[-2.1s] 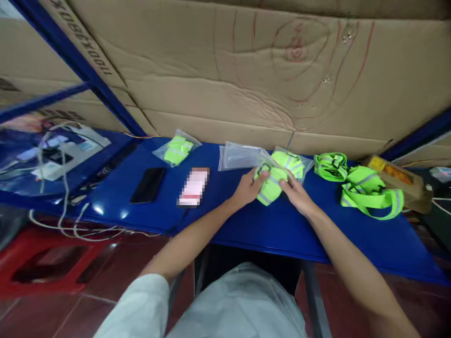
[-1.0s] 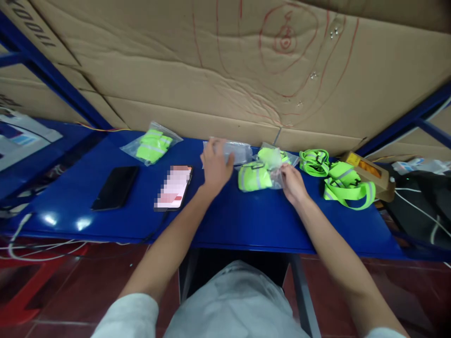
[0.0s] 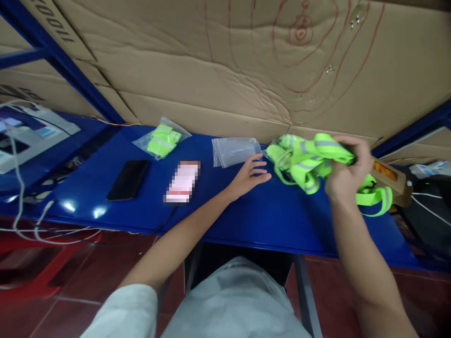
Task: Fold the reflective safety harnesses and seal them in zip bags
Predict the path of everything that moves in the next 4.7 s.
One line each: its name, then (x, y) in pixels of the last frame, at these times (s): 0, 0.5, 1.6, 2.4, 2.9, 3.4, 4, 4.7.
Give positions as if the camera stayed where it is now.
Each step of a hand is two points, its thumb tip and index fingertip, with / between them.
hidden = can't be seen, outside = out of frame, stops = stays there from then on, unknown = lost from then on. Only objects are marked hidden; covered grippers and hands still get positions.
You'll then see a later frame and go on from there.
neon reflective harness with black buckle: (307, 160) (266, 164) (266, 164) (257, 168) (260, 164) (266, 165) (265, 166) (253, 164)
left hand: (270, 178)/(265, 157) (256, 163)/(263, 164) (238, 151)/(231, 142) (256, 184)/(255, 187) (263, 181)/(259, 181) (266, 186)/(275, 170) (255, 176)/(261, 175) (270, 189)/(270, 177)
right hand: (332, 156)/(332, 141) (285, 169)/(276, 163) (275, 183)/(282, 163) (274, 184)/(271, 180) (279, 182)/(272, 179) (275, 184)/(269, 184) (283, 182)/(290, 163) (281, 189)/(268, 172)

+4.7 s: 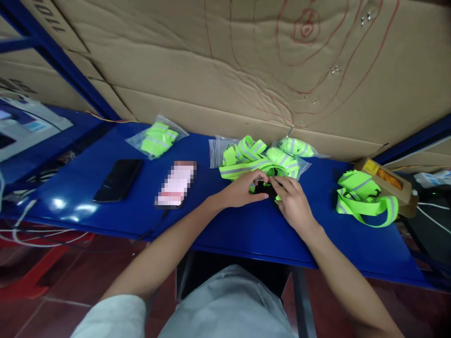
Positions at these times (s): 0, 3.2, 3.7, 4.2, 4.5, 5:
neon reflective harness with black buckle: (252, 167) (264, 207) (252, 195) (257, 221) (276, 199) (268, 212)
left hand: (268, 194)/(268, 182) (89, 122)/(102, 138) (137, 94)/(143, 103) (113, 152)/(104, 148) (146, 153)/(123, 142) (161, 180)/(149, 182)
right hand: (280, 195)/(267, 176) (444, 187)/outside (267, 204)/(258, 184) (291, 225)/(277, 202) (321, 188)/(302, 174) (296, 254)/(286, 237)

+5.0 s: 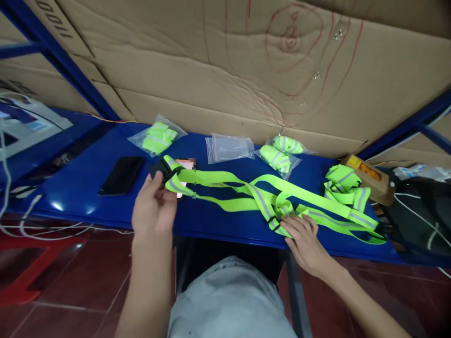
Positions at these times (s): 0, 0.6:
left hand: (167, 172)/(156, 174) (136, 175)/(147, 172)
right hand: (289, 238)/(279, 222) (309, 226)/(307, 220)

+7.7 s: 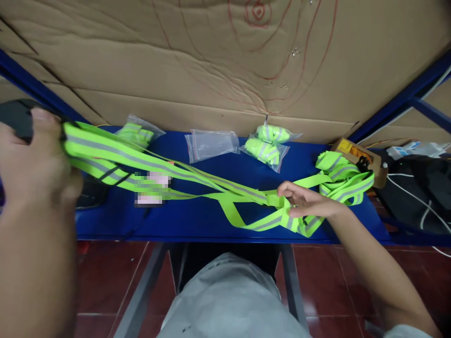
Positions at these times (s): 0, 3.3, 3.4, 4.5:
right hand: (289, 215)/(280, 199) (368, 160)/(374, 145) (341, 150)/(342, 133) (263, 171)/(254, 154)

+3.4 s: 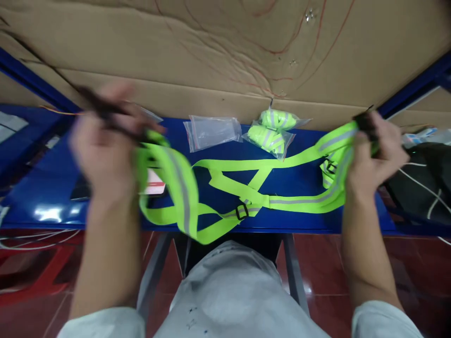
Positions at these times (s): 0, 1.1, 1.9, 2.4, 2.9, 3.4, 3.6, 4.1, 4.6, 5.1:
neon reflective harness with black buckle: (243, 190) (243, 196) (240, 197) (238, 199) (244, 187) (248, 188) (248, 187) (250, 190) (248, 185) (254, 164)
left hand: (180, 129)/(174, 105) (251, 163)/(256, 155) (249, 165)/(250, 139) (252, 149)/(249, 136) (255, 160)/(255, 150) (261, 163)/(257, 159) (255, 158)/(253, 159) (263, 164)/(258, 155) (265, 162)/(265, 148) (286, 149)/(283, 128)
right hand: (357, 137)/(359, 117) (269, 161)/(260, 143) (255, 166)/(253, 142) (245, 182)/(258, 138) unknown

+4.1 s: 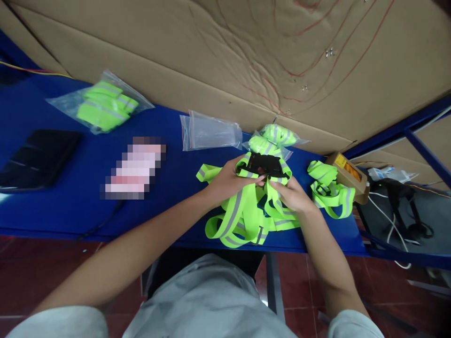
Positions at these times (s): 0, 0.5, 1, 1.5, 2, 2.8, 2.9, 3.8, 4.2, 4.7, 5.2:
neon reflective harness with black buckle: (250, 205) (251, 200) (269, 182) (255, 184) (249, 189) (251, 182) (251, 180) (245, 130) (235, 133) (239, 141) (230, 135)
left hand: (270, 181)/(264, 168) (273, 179)/(273, 163) (308, 174)/(301, 149) (277, 175)/(277, 166) (266, 182)/(267, 171) (276, 178)/(275, 177) (273, 165)/(271, 167) (240, 92)/(257, 93) (228, 99)/(239, 97) (232, 111)/(245, 110) (223, 113)/(233, 103)
right hand: (268, 182)/(257, 175) (268, 179)/(278, 136) (306, 124)/(295, 107) (276, 135)/(270, 133) (251, 159)/(245, 147) (259, 134)/(260, 139) (265, 128)/(267, 132) (263, 148)/(265, 152) (258, 162)/(255, 160) (269, 159)/(265, 163) (229, 182)/(229, 164)

